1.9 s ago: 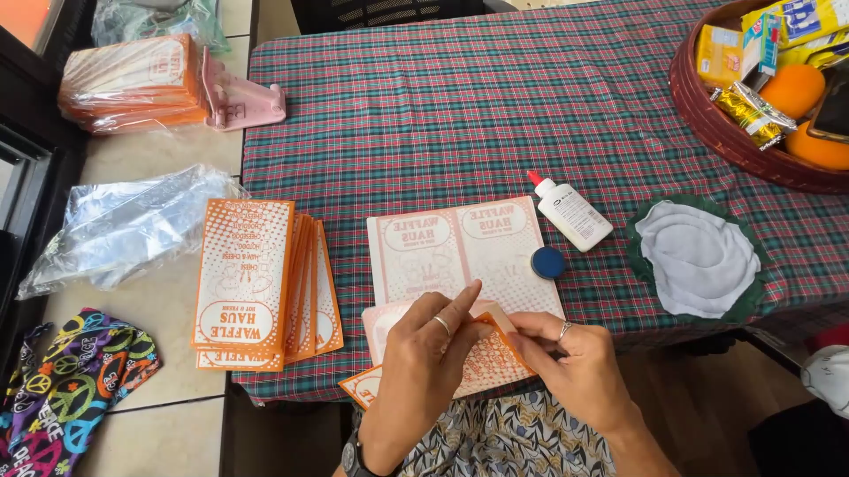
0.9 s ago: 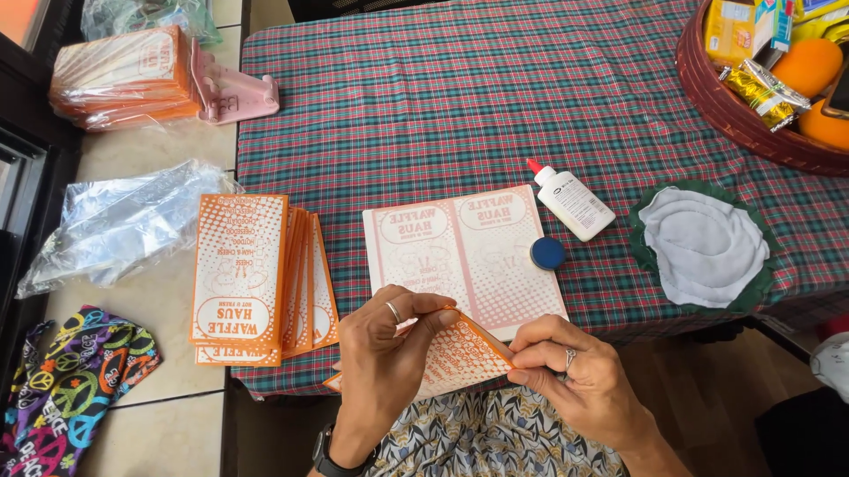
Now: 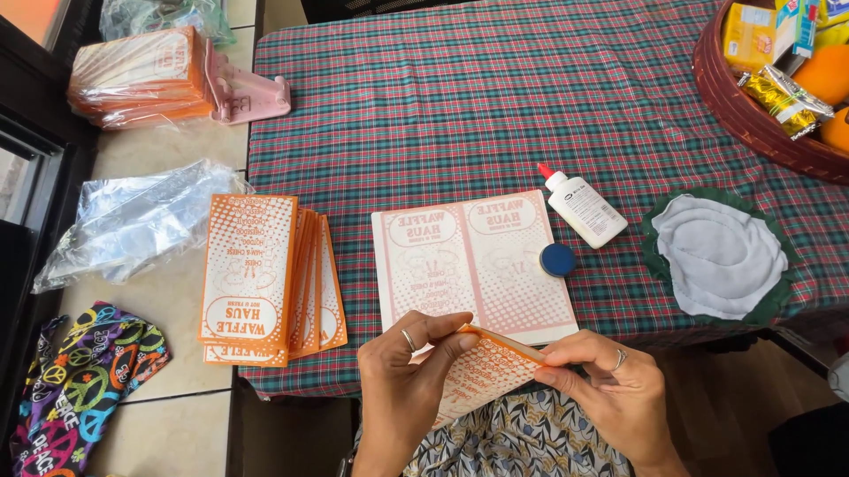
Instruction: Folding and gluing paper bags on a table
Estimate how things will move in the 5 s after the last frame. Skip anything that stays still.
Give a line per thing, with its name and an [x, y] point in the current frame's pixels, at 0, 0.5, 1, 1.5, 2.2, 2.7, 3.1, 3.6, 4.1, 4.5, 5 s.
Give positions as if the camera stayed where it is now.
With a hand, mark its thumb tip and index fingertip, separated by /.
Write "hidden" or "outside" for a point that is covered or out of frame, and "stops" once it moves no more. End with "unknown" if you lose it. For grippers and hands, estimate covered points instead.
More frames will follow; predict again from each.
folded orange and white Waffle Haus paper bag: [467, 375] [473, 377] [472, 294] [458, 261] [453, 262] [452, 262] [452, 263] [456, 265] [457, 265] [452, 270] [451, 271]
round blue lid: [557, 260] [557, 260] [557, 260] [557, 260] [557, 260] [557, 260] [553, 261] [538, 285] [493, 231] [493, 265] [467, 244]
left hand: [472, 336]/[469, 318] [475, 342]/[474, 330] [472, 351]/[489, 339] [435, 345]/[449, 329] [448, 341]/[446, 338] [446, 331]/[450, 324] [441, 331]/[450, 310] [443, 331]/[453, 312] [453, 327]/[468, 314] [452, 332]/[452, 288] [450, 334]/[443, 286]
right hand: [538, 380]/[547, 363] [540, 370]/[548, 369] [577, 319]/[590, 320] [516, 326]/[501, 320] [506, 326]/[497, 322] [506, 318]/[501, 311] [540, 276]/[550, 261] [521, 293]/[530, 274] [478, 240]/[484, 220] [480, 277]/[485, 252] [459, 252]/[461, 234]

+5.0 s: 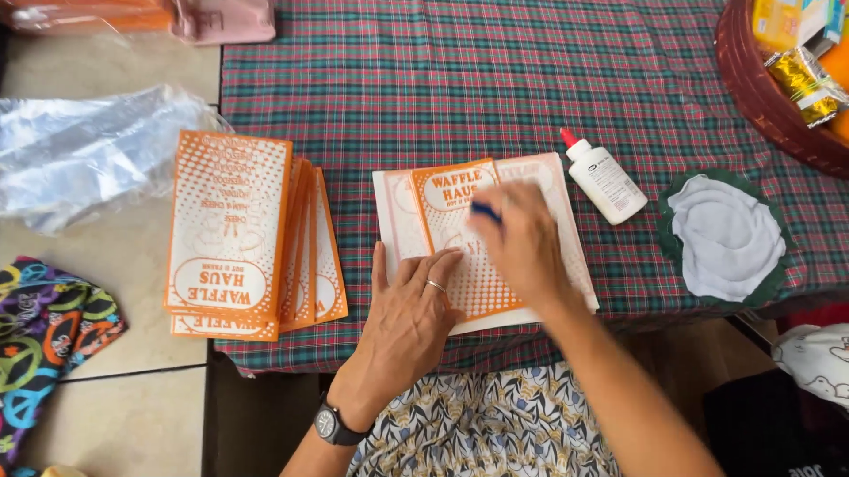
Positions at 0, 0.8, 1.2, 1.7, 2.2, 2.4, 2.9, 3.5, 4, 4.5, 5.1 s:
folded orange and white Waffle Haus paper bag: [470, 241] [485, 244] [487, 246] [495, 318] [269, 294] [244, 239] [272, 235] hidden hidden hidden hidden
stack of folded orange paper bags: [245, 235] [245, 235] [245, 235] [245, 235] [245, 235] [245, 235] [280, 235] [272, 249] [293, 244] [308, 263] [382, 226]
round blue lid: [486, 212] [609, 290] [639, 271] stops
left hand: [460, 308]/[457, 257] [470, 310]/[468, 262] [473, 308]/[483, 298] [495, 392]/[487, 369] [210, 263]/[172, 202] [231, 218]/[189, 187] [253, 213]/[226, 217] [241, 235]/[207, 221] [305, 306]/[146, 213] [288, 376]/[196, 228] [318, 330]/[133, 164]
right hand: [469, 220]/[474, 201] [586, 289]/[601, 271] [623, 271]/[632, 252] [561, 348]/[541, 345] [489, 331]/[490, 274] [355, 286]/[360, 239] [267, 257]/[318, 208] [250, 247]/[291, 193] [311, 313]/[301, 234] [327, 297]/[328, 219] [399, 263]/[423, 189]

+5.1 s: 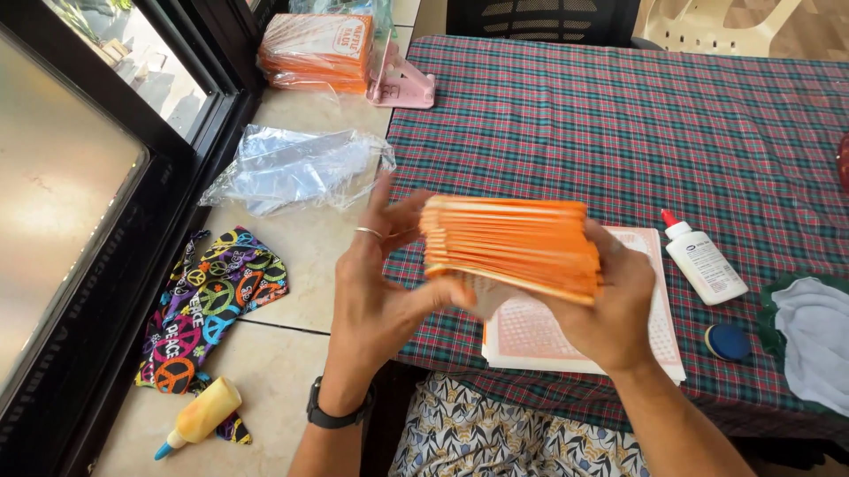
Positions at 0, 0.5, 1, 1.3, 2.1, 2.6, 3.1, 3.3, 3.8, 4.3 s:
stack of folded orange paper bags: [509, 249] [492, 258] [436, 260] [436, 248] [423, 234] stops
bunch of nested folded bag sheets: hidden hidden hidden hidden [481, 263] [565, 290] [589, 312] [588, 311] [610, 311] [598, 313]
left hand: [470, 301]/[386, 175] [445, 273]/[445, 266] [381, 266]/[369, 241] [385, 259]/[381, 214] [405, 242]/[408, 244] [462, 283]/[493, 272] [502, 301]/[526, 309] [520, 300]/[523, 312] [531, 276]/[541, 279] [514, 274]/[525, 281]
right hand: [518, 278]/[549, 228] [480, 277]/[481, 286] [543, 294]/[535, 277] [549, 284]/[543, 258] [569, 275]/[592, 196] [630, 291]/[654, 266] [664, 319]/[688, 288] [793, 356]/[688, 288] [663, 303]/[681, 291] [669, 307]/[676, 278]

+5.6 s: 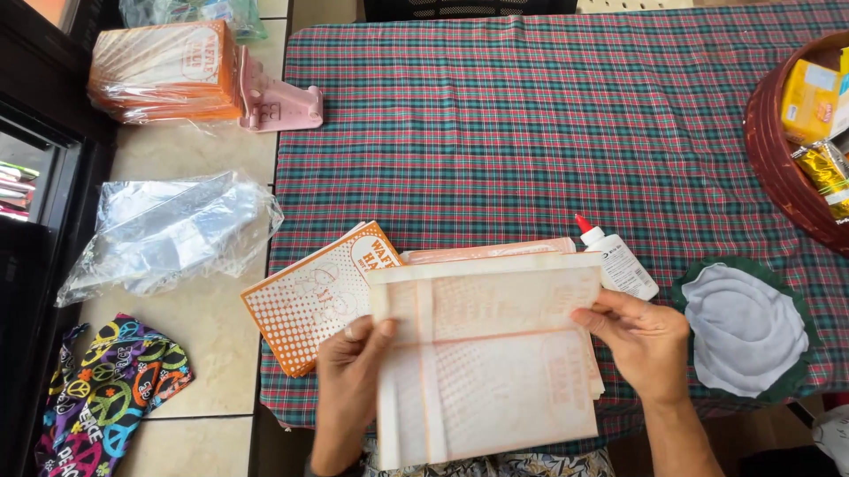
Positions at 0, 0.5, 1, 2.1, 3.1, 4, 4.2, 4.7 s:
bunch of nested folded bag sheets: [484, 342] [314, 349] [521, 359] [435, 340] [498, 340] [509, 335] [507, 354] [512, 375]
single folded Waffle Haus bag sheet: hidden [508, 353] [508, 390] stops
left hand: [392, 326]/[401, 328] [239, 354]/[242, 360] [418, 327]/[428, 316] [380, 349]/[357, 336] [416, 342]/[452, 349] [438, 355]/[454, 344] [436, 372]/[451, 360] [434, 355]/[446, 367]
right hand: [577, 318]/[586, 289] [575, 329]/[555, 324] [607, 343]/[587, 327] [525, 326]/[534, 292] [584, 330]/[597, 322] [619, 330]/[601, 331] [575, 350]/[589, 328] [571, 347]/[583, 318]

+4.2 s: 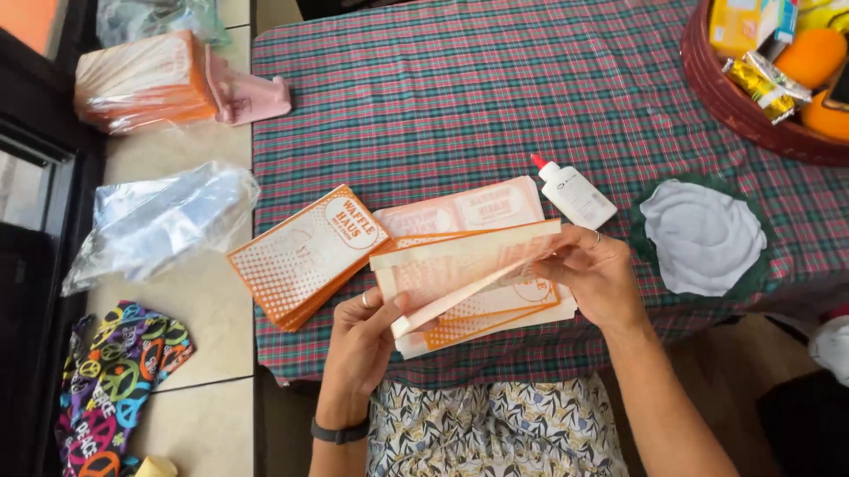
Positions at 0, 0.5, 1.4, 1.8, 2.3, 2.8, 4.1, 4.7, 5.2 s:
bunch of nested folded bag sheets: [471, 278] [477, 296] [307, 321] [323, 372] [386, 386] [368, 361] [367, 354] [367, 336] [476, 257]
single folded Waffle Haus bag sheet: hidden hidden [482, 285] [467, 278] [474, 263] [474, 263] [474, 263] [474, 263] hidden
left hand: [405, 299]/[419, 289] [401, 282]/[413, 293] [240, 324]/[239, 362] [266, 345]/[271, 359] [320, 375]/[336, 378] [301, 366]/[317, 348] [301, 365]/[322, 350] [235, 345]/[260, 355] [395, 247]/[410, 228]
right hand: [537, 270]/[545, 247] [532, 267]/[539, 238] [549, 249]/[548, 236] [560, 273]/[543, 279] [730, 273]/[704, 290] [712, 263]/[707, 257] [717, 261]/[708, 259] [617, 240]/[609, 236] [567, 217]/[548, 217]

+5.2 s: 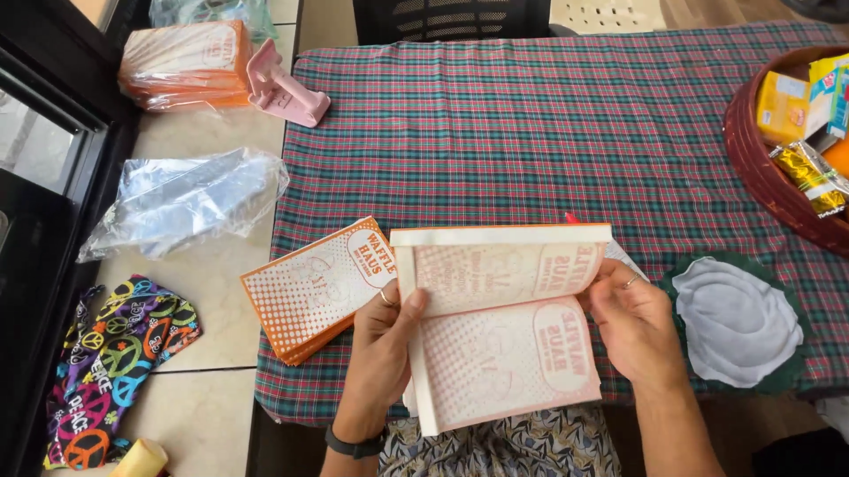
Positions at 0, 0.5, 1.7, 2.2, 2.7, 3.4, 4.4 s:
bunch of nested folded bag sheets: [501, 315] [497, 316] [441, 328] [443, 343] [431, 343] [710, 329] [232, 294]
single folded Waffle Haus bag sheet: hidden hidden [525, 334] [544, 330] [544, 330] [544, 330] hidden
left hand: [420, 296]/[437, 276] [410, 298]/[427, 288] [351, 306]/[349, 327] [362, 318]/[370, 333] [349, 319]/[361, 317] [468, 309]/[468, 303] [172, 321]/[154, 312]
right hand: [602, 286]/[579, 281] [569, 284]/[573, 267] [586, 295]/[596, 275] [562, 315]/[546, 281] [572, 309]/[573, 284] [741, 299]/[736, 262] [555, 320]/[527, 324]

